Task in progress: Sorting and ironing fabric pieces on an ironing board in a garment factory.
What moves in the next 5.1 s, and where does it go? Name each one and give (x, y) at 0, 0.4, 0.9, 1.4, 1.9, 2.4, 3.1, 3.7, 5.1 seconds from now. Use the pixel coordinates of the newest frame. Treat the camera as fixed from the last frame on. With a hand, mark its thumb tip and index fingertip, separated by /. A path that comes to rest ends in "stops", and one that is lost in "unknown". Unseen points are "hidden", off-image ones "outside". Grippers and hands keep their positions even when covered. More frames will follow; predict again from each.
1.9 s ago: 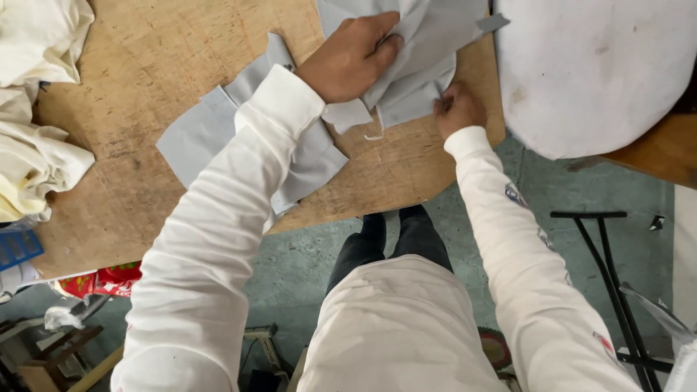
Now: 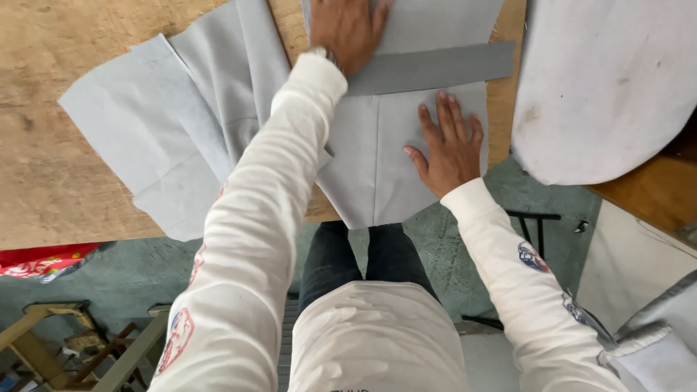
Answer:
gray fabric panel with dark band: (185, 114) (185, 114) (192, 139) (225, 316) outside outside outside outside outside
stained white pressing pad: hidden hidden hidden hidden outside outside (676, 338) (693, 377) (693, 377)
right hand: (407, 145)/(424, 106) (423, 126)/(459, 81) (298, 161)/(315, 130) (337, 245)/(342, 238) outside unknown

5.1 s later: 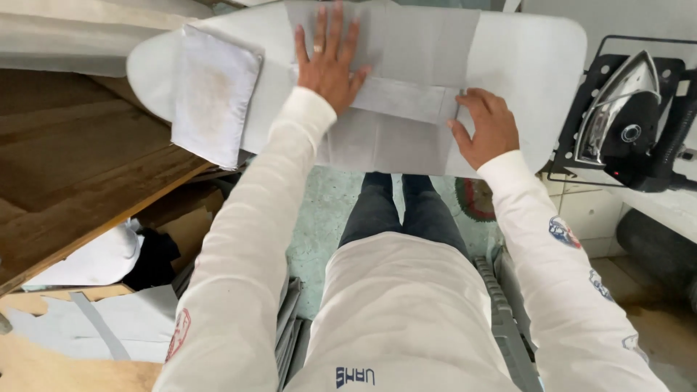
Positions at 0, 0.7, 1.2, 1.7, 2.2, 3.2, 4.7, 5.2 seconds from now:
chrome and black steam iron: (626, 118) (626, 118) (626, 118) (626, 118) (626, 118) (626, 118) (520, 109) (491, 115)
left hand: (370, 71)/(353, 26) (330, 179)/(319, 152) (357, 168)/(354, 138) (372, 121)/(387, 105) (387, 100)/(388, 77) (441, 138)/(426, 102) (450, 140)/(426, 104) (400, 126)/(378, 96)
right hand: (450, 122)/(457, 98) (452, 183)/(456, 159) (455, 118)/(462, 89) (429, 147)/(428, 113) (430, 122)/(428, 99) (447, 144)/(443, 114) (498, 120)/(534, 107) (462, 139)/(500, 117)

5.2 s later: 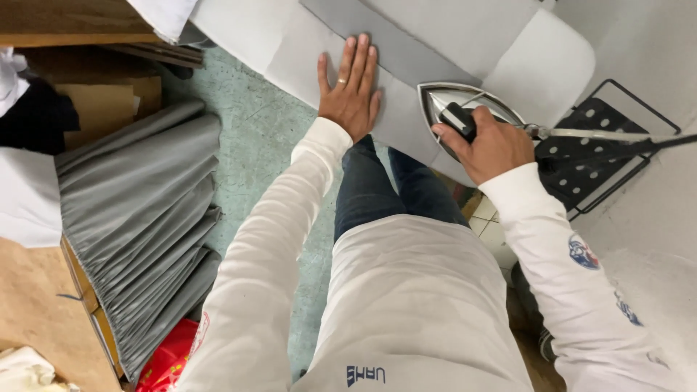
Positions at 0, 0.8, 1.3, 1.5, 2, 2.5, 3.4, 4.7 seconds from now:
gray fabric panel with dark band: (403, 49) (414, 43) (414, 34) (414, 24) (393, 6) (404, 32) (415, 57) (410, 53)
chrome and black steam iron: (470, 122) (422, 98) (418, 97) (386, 79) (332, 24) (454, 108) (583, 167) (577, 166)
left hand: (383, 95)/(374, 50) (356, 94)/(347, 52) (333, 79)/(323, 36) (320, 69)/(311, 27) (280, 95)/(257, 66) (354, 88)/(346, 41) (331, 55)/(312, 46) (340, 72)/(319, 75)
right hand: (436, 132)/(478, 128) (385, 115)/(430, 113) (373, 111)/(418, 107) (347, 95)/(393, 90) (283, 35)/(334, 34) (429, 111)/(468, 113) (609, 127)/(609, 119) (434, 95)/(455, 71)

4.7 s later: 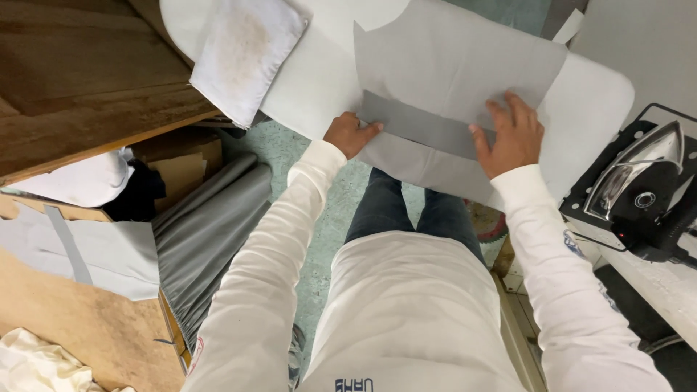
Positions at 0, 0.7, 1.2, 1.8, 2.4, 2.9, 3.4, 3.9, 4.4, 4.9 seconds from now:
gray fabric panel with dark band: (446, 98) (453, 103) (454, 95) (452, 87) (442, 93) (460, 86) (433, 102) (429, 97) (420, 94) (408, 94)
left hand: (384, 124)/(363, 126) (401, 116)/(385, 91) (406, 110)/(393, 89) (395, 104)/(378, 91) (399, 108)/(394, 96) (406, 96)/(402, 63) (373, 158)/(374, 138) (366, 148)/(364, 117) (413, 146)/(399, 109) (405, 117)/(371, 96)
right hand: (473, 130)/(492, 106) (505, 179)/(501, 173) (488, 137)/(470, 133) (470, 128)/(454, 121) (479, 117)/(468, 110) (495, 104)/(485, 90) (455, 159)/(449, 153) (465, 179)/(477, 165) (528, 27)/(549, 18) unknown

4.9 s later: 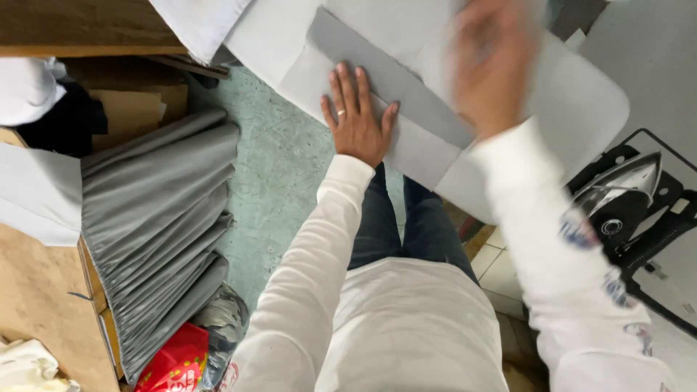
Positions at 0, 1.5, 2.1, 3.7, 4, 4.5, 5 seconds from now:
gray fabric panel with dark band: (397, 76) (413, 66) (409, 84) (391, 53) (386, 25) (386, 25) (367, 59)
chrome and black steam iron: (615, 207) (615, 207) (613, 222) (368, 102) (339, 77) (300, 21) (363, 57)
left hand: (390, 102)/(357, 70) (392, 106)/(357, 69) (425, 164)/(425, 122) (341, 93)/(332, 54) (303, 97)/(286, 60) (326, 166)/(313, 135) (340, 97)/(327, 53)

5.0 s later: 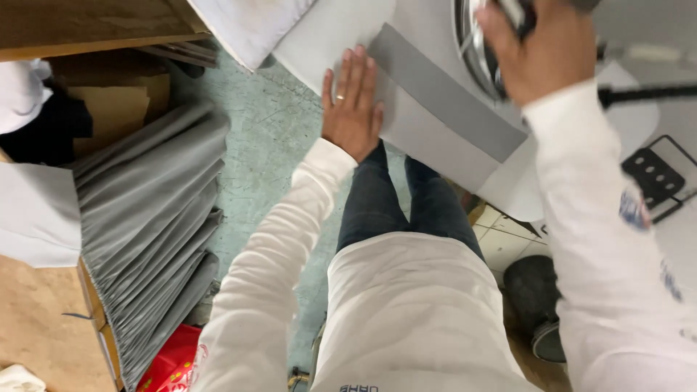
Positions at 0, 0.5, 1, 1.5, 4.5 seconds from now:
gray fabric panel with dark band: (452, 82) (494, 77) (482, 99) (495, 87) (490, 71)
chrome and black steam iron: (456, 86) (494, 110) (545, 106) (562, 131) hidden
left hand: (384, 105)/(375, 62) (398, 101)/(392, 54) (452, 43)/(461, 15) (444, 44)/(468, 1) (416, 88)/(415, 40)

